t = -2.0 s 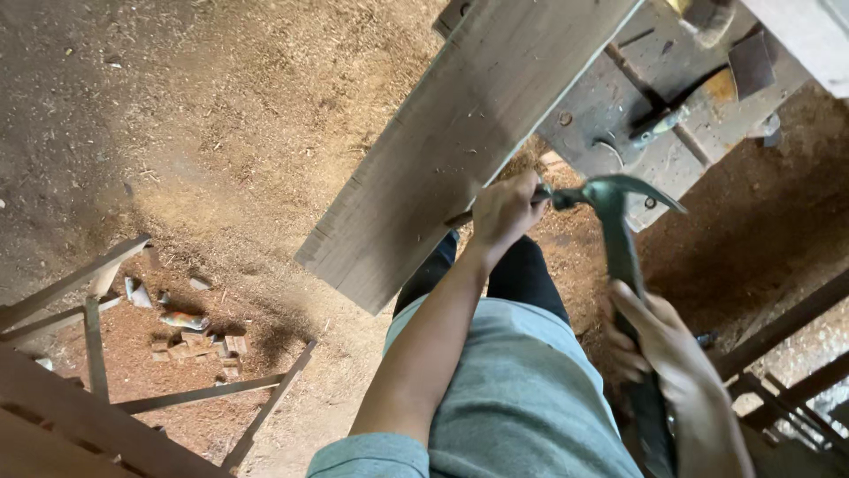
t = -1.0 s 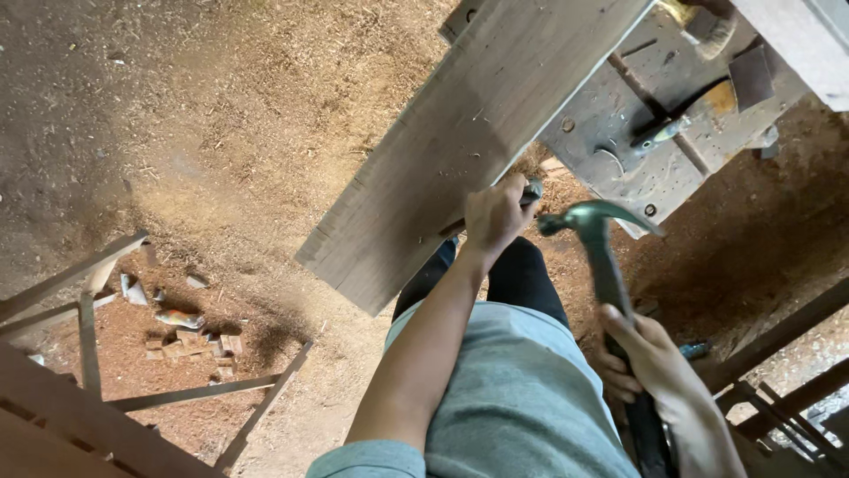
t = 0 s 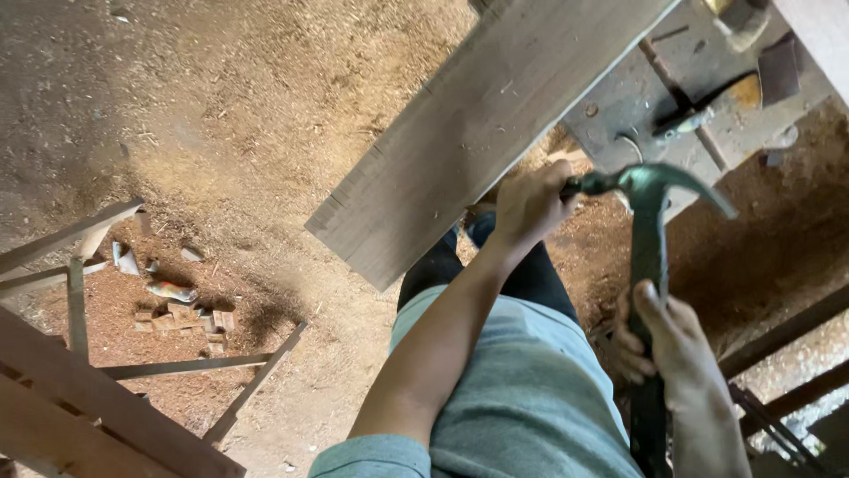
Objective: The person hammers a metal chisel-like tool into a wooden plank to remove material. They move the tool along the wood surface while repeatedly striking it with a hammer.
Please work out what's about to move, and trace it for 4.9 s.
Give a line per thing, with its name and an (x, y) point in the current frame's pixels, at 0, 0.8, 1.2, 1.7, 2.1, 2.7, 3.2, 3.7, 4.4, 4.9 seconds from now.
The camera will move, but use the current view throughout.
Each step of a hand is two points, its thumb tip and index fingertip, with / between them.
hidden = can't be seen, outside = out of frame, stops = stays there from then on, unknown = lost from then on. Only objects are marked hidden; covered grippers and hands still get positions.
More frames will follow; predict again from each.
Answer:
claw hammer with dark handle: (647, 266) (638, 262) (631, 266) (691, 274) (691, 262) (644, 280) (683, 284) (715, 264) (683, 287) (713, 284)
metal chisel: (523, 197) (493, 200) (493, 199) (535, 194) (532, 191) (523, 195) (530, 192) (528, 199) (534, 194) (529, 189)
left hand: (567, 179)/(558, 187) (536, 188)/(529, 189) (540, 185)/(532, 180) (589, 185)/(574, 183) (581, 176)/(573, 172) (567, 182)/(559, 191) (576, 186)/(562, 184) (574, 191)/(564, 189) (571, 190)/(566, 183) (576, 189)/(567, 182)
right hand: (645, 280)/(622, 306) (631, 282)/(619, 308) (625, 281)/(619, 312) (675, 288)/(652, 311) (673, 273)/(650, 300) (648, 304)/(631, 332) (663, 304)/(641, 326) (685, 290)/(663, 318) (668, 298)/(644, 327) (695, 307)/(671, 343)

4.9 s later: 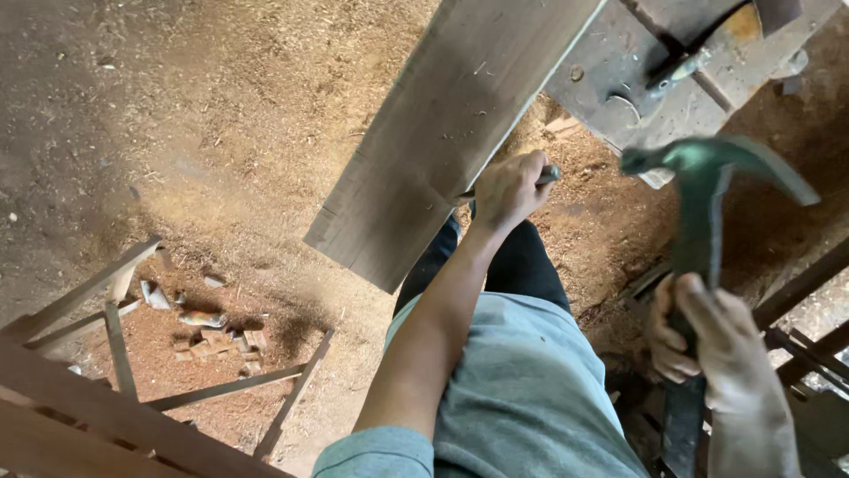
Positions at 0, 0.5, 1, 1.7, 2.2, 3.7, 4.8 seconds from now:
claw hammer with dark handle: (695, 259) (728, 258) (688, 273) (614, 261) (625, 267) (658, 259) (667, 248)
metal chisel: (507, 186) (504, 195) (504, 197) (499, 193) (499, 196) (487, 200) (495, 187)
left hand: (554, 178)/(543, 173) (546, 184)/(538, 178) (545, 186)/(533, 185) (539, 174)/(528, 186) (542, 177)/(530, 181) (528, 185)/(519, 184) (539, 171)/(529, 177)
right hand: (679, 286)/(661, 324) (715, 282)/(684, 312) (684, 304)/(667, 336) (619, 282)/(615, 314) (625, 282)/(623, 315) (644, 283)/(632, 315) (652, 277)/(641, 306)

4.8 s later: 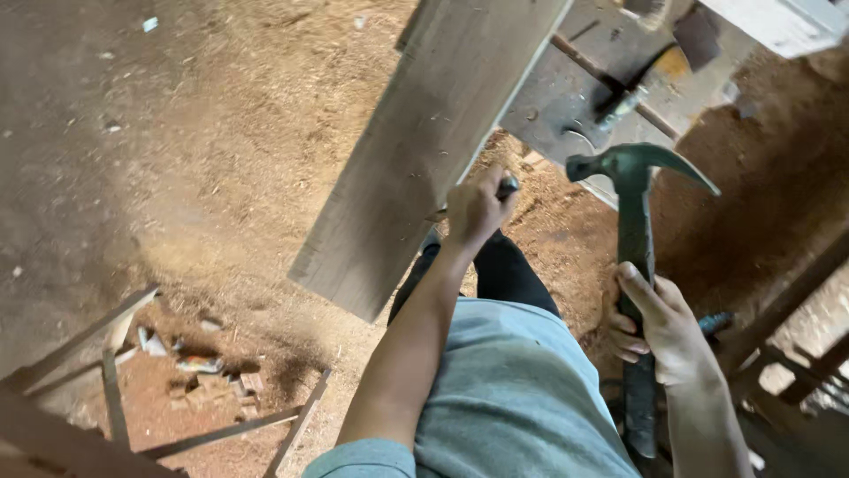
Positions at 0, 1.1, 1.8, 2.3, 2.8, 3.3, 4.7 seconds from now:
claw hammer with dark handle: (635, 250) (617, 237) (611, 225) (628, 220) (639, 196) (590, 222) (634, 236)
metal chisel: (476, 200) (493, 189) (491, 186) (481, 199) (476, 202) (479, 201) (473, 208)
left hand: (517, 184)/(507, 190) (531, 161)/(522, 168) (535, 157)/(521, 166) (517, 173)/(509, 174) (515, 177)/(506, 175) stops
right hand: (624, 278)/(615, 306) (603, 254)/(601, 288) (616, 240)/(606, 271) (613, 240)/(606, 274) (622, 220)/(616, 252) (596, 243)/(599, 277) (621, 246)/(611, 281)

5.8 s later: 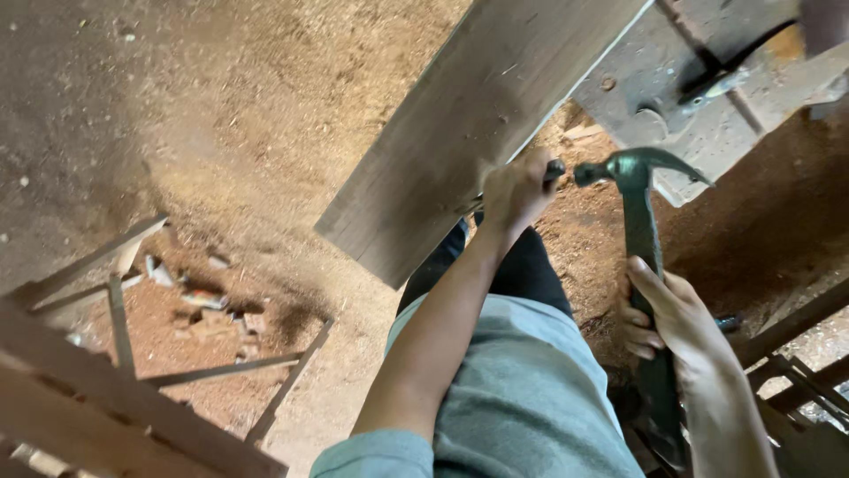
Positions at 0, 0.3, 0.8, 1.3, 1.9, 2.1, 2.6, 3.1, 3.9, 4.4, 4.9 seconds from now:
claw hammer with dark handle: (642, 247) (702, 227) (626, 245) (614, 251) (643, 237) (609, 243) (616, 258) (660, 242) (675, 232) (646, 232) (696, 239)
metal chisel: (512, 189) (518, 192) (511, 194) (501, 205) (489, 199) (492, 195) stops
left hand: (555, 164)/(548, 174) (560, 171)/(550, 169) (554, 181)/(547, 187) (544, 193)/(537, 187) (541, 186)/(531, 173) (546, 191)/(544, 178) (544, 189)/(546, 170) (543, 187)/(542, 174) (543, 185)/(535, 181) (540, 183)/(534, 177) (548, 183)/(538, 175)
right hand: (650, 266)/(643, 297) (678, 246)/(659, 281) (623, 272)/(624, 300) (619, 266)/(624, 296) (630, 260)/(624, 292) (611, 267)/(613, 302) (611, 270)/(608, 306) (643, 258)/(623, 290) (656, 251)/(633, 281) (633, 252)/(622, 291) (703, 263)/(670, 292)

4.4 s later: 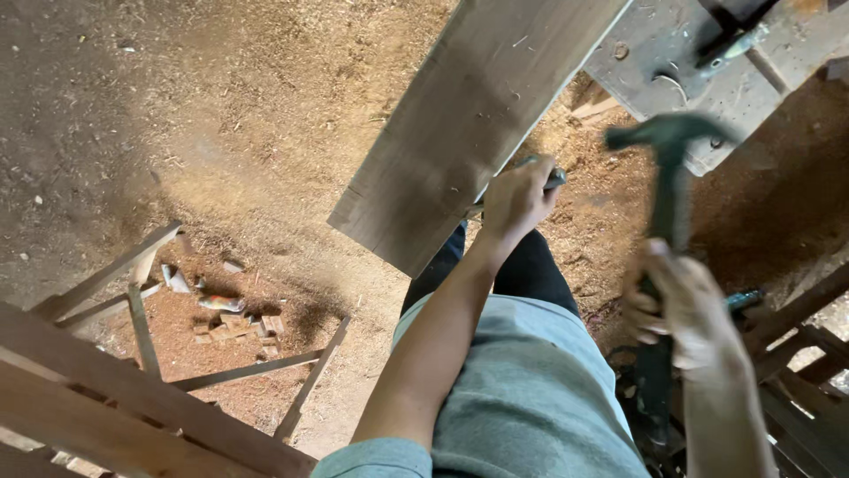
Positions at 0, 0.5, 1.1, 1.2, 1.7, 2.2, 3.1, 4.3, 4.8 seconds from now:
claw hammer with dark handle: (667, 228) (721, 234) (721, 254) (721, 251) (669, 243) (644, 254) (719, 241) (696, 239) (660, 244)
right hand: (655, 249)/(644, 289) (729, 259)/(696, 289) (725, 283)/(696, 313) (711, 277)/(680, 306) (663, 272)/(641, 300) (644, 271)/(629, 296) (708, 261)/(676, 294) (670, 257)/(654, 288) (646, 269)/(633, 306)

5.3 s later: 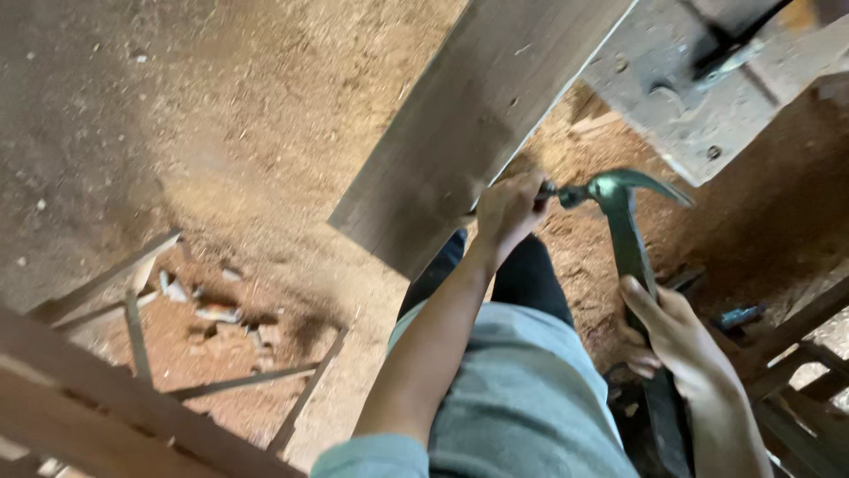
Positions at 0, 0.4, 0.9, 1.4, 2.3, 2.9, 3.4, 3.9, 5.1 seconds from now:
claw hammer with dark handle: (633, 267) (608, 264) (653, 251) (674, 239) (611, 247) (630, 254) (655, 249) (634, 243) (666, 248)
metal chisel: (509, 202) (502, 200) (505, 197) (506, 197) (499, 198) (497, 206) (497, 205) (494, 207) (479, 220)
left hand: (550, 187)/(548, 183) (538, 187)/(534, 188) (542, 184)/(536, 176) (543, 175)/(538, 176) (536, 183)/(532, 186) (539, 194)/(533, 186) (538, 191)/(530, 180) (538, 188)/(528, 183) (523, 200)/(516, 199)
right hand: (642, 288)/(639, 322) (610, 281)/(613, 324) (636, 264)/(629, 298) (651, 258)/(637, 286) (618, 271)/(609, 299) (618, 271)/(613, 307) (644, 264)/(626, 295) (624, 264)/(617, 298) (668, 274)/(646, 307)

